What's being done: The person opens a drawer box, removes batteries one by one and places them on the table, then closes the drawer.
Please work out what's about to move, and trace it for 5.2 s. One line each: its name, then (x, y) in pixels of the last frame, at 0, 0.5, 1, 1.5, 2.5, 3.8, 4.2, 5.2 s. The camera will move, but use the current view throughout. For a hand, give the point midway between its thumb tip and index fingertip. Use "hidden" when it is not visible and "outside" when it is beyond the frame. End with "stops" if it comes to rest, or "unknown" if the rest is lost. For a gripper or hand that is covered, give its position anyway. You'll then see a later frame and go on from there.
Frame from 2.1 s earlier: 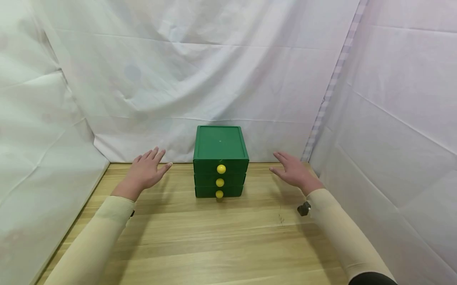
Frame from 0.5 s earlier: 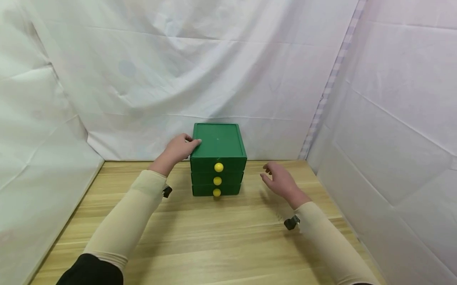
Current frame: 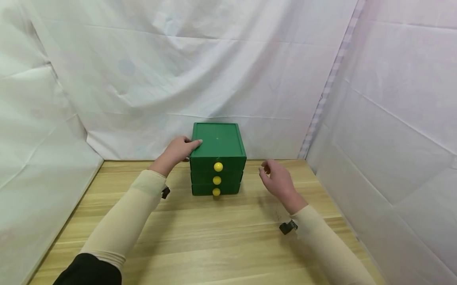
right hand: (261, 169) (234, 172) (217, 169) (215, 169) (216, 166) (216, 169) (217, 171) (216, 176)

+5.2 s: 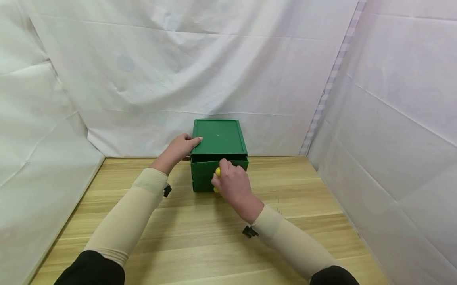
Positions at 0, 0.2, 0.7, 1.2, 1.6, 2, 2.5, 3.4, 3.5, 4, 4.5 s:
right hand: (217, 173) (217, 174) (218, 176) (218, 178) (218, 180) (218, 181) (219, 183) (219, 187) stops

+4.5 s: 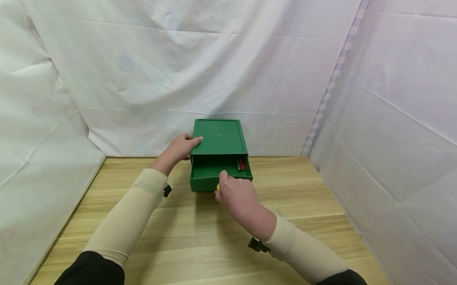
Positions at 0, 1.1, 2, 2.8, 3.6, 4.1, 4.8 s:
right hand: (219, 191) (220, 195) (220, 198) (220, 201) (228, 176) (231, 168) (236, 176)

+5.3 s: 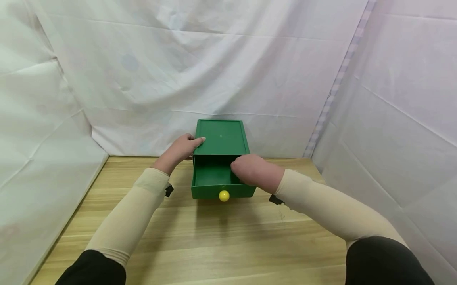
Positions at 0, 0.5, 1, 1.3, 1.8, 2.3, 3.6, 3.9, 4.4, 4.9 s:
gold battery: hidden hidden hidden hidden hidden hidden (236, 167) (237, 163) (242, 155) (248, 147)
right hand: (240, 177) (241, 177) (241, 177) (241, 177) (240, 176) (237, 180) (234, 168) (236, 165) (240, 157) (245, 147)

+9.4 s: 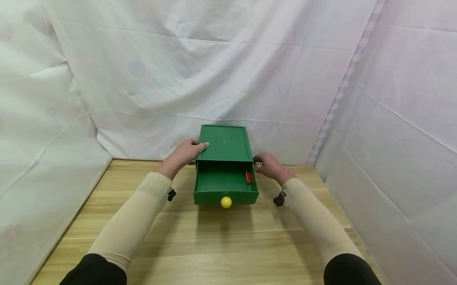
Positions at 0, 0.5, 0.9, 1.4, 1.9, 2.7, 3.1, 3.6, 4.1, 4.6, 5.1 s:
right hand: (253, 164) (252, 167) (252, 169) (252, 170) (252, 172) stops

